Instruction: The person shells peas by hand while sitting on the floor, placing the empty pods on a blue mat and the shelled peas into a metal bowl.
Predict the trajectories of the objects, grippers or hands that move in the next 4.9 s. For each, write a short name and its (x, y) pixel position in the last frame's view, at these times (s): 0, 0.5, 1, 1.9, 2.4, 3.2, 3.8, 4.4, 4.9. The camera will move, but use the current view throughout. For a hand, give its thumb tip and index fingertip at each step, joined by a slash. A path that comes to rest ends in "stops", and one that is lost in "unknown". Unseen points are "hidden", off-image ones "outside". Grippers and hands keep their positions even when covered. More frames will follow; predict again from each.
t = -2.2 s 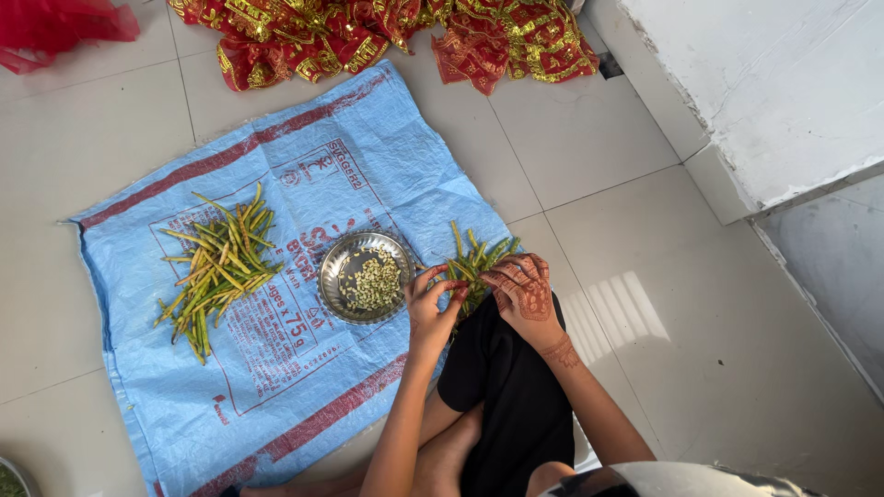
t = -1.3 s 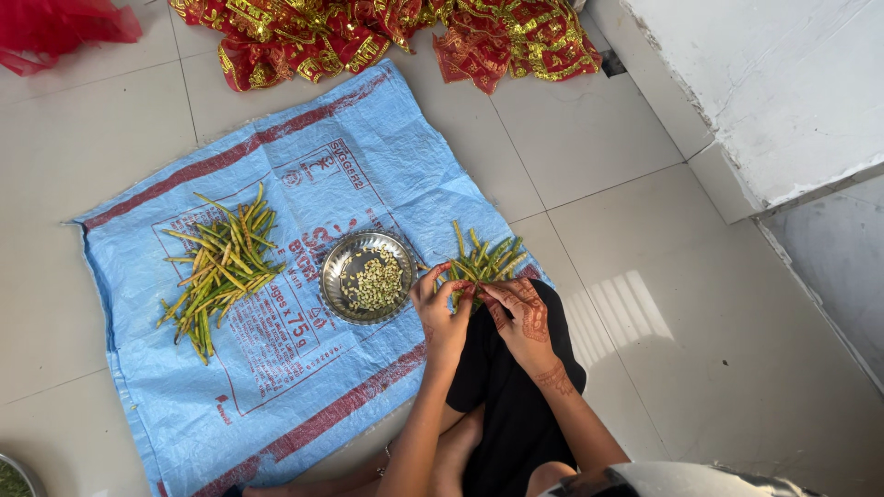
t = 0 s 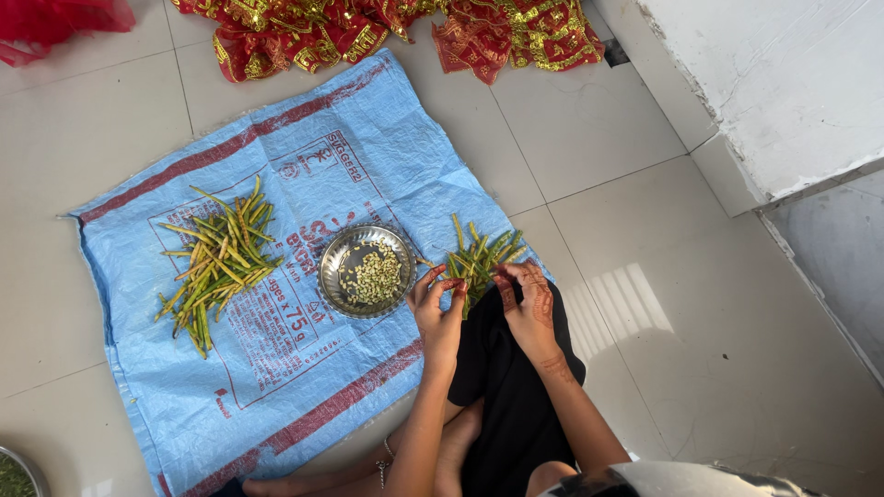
green pea pod: hidden hidden hidden hidden (190, 297) (300, 346) (366, 345) (353, 364) (370, 364)
left hand: (465, 289)/(462, 284) (468, 289)/(464, 284) (495, 377)/(488, 354) (159, 395)/(135, 378) (130, 375)/(112, 368) (269, 390)/(271, 381) (338, 361)/(339, 357) (345, 381)/(346, 370) (366, 379)/(361, 372)
right hand: (498, 279)/(502, 268) (484, 271)/(479, 256) (528, 263)/(543, 237) (274, 328)/(262, 318) (203, 286)/(188, 281) (331, 337)/(328, 325) (372, 350)/(400, 303) (380, 373)/(356, 364) (390, 374)/(373, 362)

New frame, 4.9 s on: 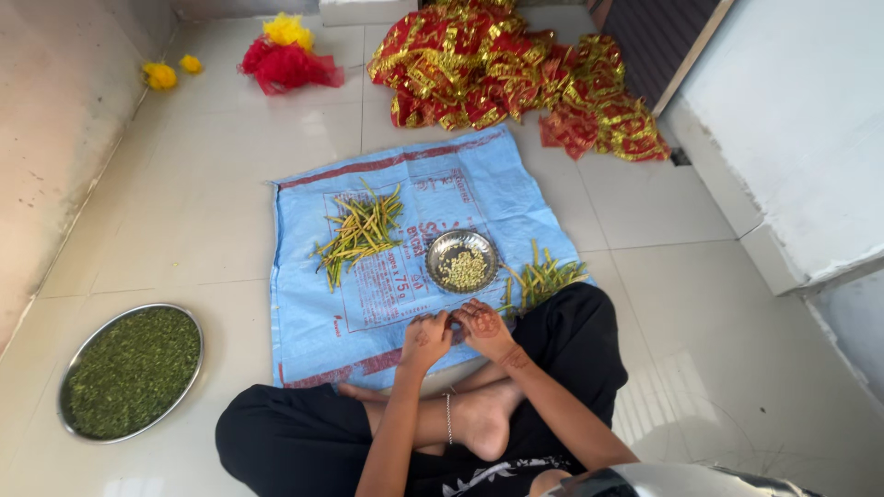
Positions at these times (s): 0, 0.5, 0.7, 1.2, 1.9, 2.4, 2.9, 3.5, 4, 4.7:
green pea pod: (453, 316) (455, 312) (452, 311) (447, 316) (454, 306) (503, 286) (491, 284) (461, 298) stops
left hand: (446, 328)/(444, 321) (449, 322)/(444, 319) (447, 319)/(445, 320) (442, 314)/(448, 323) (444, 312)/(444, 306) (454, 321)/(453, 319) (478, 296)/(483, 284) (463, 303)/(461, 297) (459, 304)/(461, 300) (456, 304)/(452, 294)
right hand: (466, 329)/(456, 314) (461, 322)/(455, 317) (463, 321)/(452, 311) (460, 330)/(448, 315) (456, 312)/(450, 300) (516, 272)/(521, 266) (509, 280)/(506, 269) (468, 293)/(461, 292) (469, 296)/(467, 293) (465, 300)/(464, 291)

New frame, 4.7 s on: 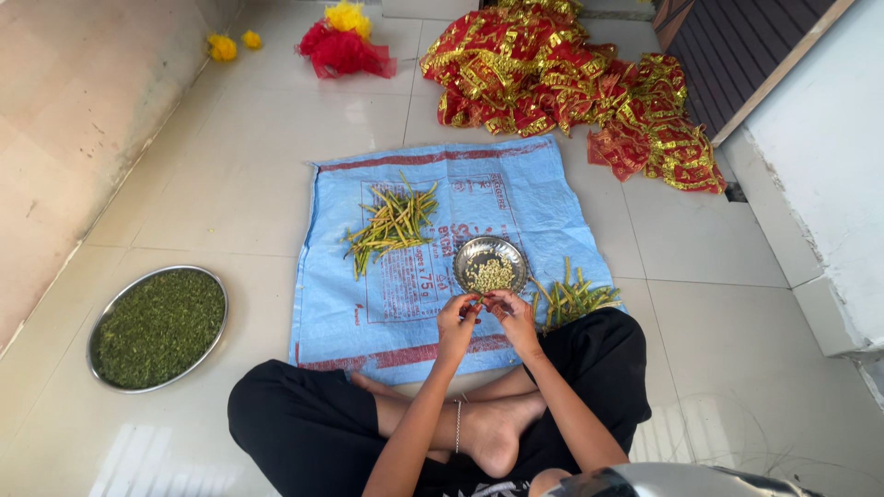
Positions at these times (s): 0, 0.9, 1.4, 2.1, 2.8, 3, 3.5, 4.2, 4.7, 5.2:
green pea pod: (482, 301) (479, 297) (482, 303) (476, 314) (480, 326) stops

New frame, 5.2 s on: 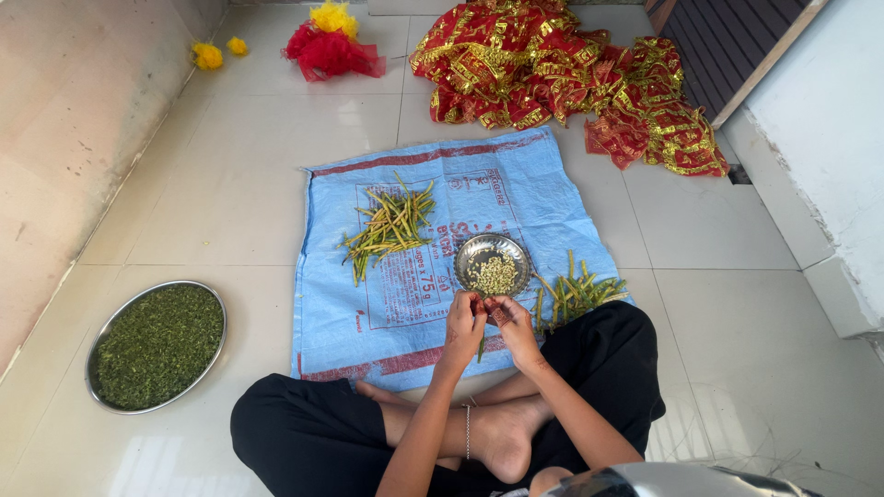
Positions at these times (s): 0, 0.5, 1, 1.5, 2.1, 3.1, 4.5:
green pea pod: (483, 333) (492, 329) (489, 327) (485, 323) (488, 302) (477, 298) (486, 298)
right hand: (490, 306)/(485, 303) (495, 304)/(492, 303) (496, 308)/(493, 303) (496, 298)/(490, 300) (496, 300)/(492, 299) (558, 296)/(562, 295) (488, 302)/(495, 295)

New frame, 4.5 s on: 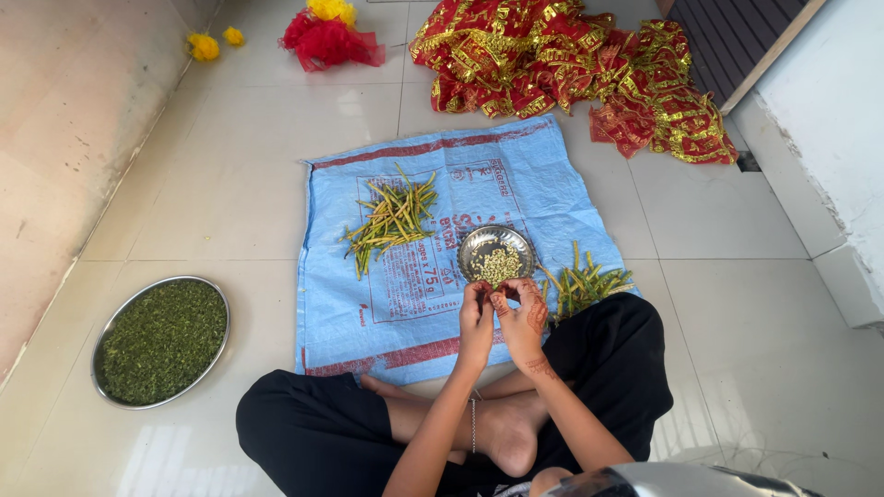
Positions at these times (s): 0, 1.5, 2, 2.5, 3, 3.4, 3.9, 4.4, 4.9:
green pea pod: (493, 291) (475, 291) (474, 289) (468, 291) (477, 300) (461, 330) (457, 324) (649, 338) (664, 315)
left hand: (491, 298)/(492, 292) (477, 297)/(471, 281) (462, 284)/(462, 279) (443, 280)/(445, 274) (453, 282)/(459, 279) (437, 293)/(439, 288) (441, 291)/(445, 285) (444, 283)/(444, 276) (500, 296)/(503, 290)
right hand: (495, 295)/(502, 288) (485, 280)/(483, 284) (488, 290)/(485, 289) (568, 282)/(575, 283) (537, 281)/(533, 273) (486, 322)/(478, 304) (462, 336)/(474, 330) (657, 362)/(667, 355) (666, 316)/(666, 314)

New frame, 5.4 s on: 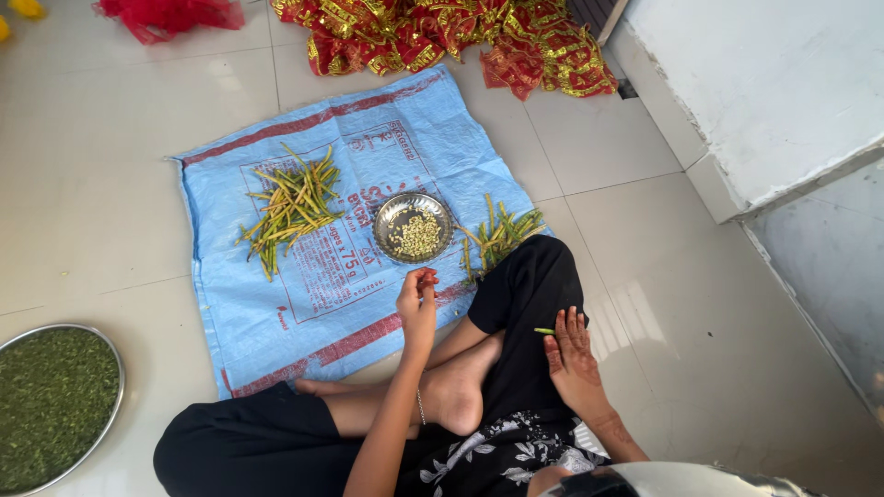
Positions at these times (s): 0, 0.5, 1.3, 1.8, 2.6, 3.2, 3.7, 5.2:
green pea pod: (548, 331) (508, 319) (436, 296) (401, 294) (421, 272) (417, 277) (419, 298) (415, 294)
left hand: (428, 277)/(432, 275) (436, 285)/(435, 277) (412, 296)/(424, 292) (403, 280)/(404, 271) (417, 280)/(419, 275) (411, 279)/(415, 276) (418, 286)/(421, 280) (419, 287)/(418, 284)
right hand: (550, 340)/(561, 307) (516, 248)/(535, 220) (431, 352)/(402, 354) (430, 277)/(431, 264) (431, 278)/(427, 269) (424, 282)/(420, 271) (429, 244)/(431, 226) (420, 286)/(421, 277)

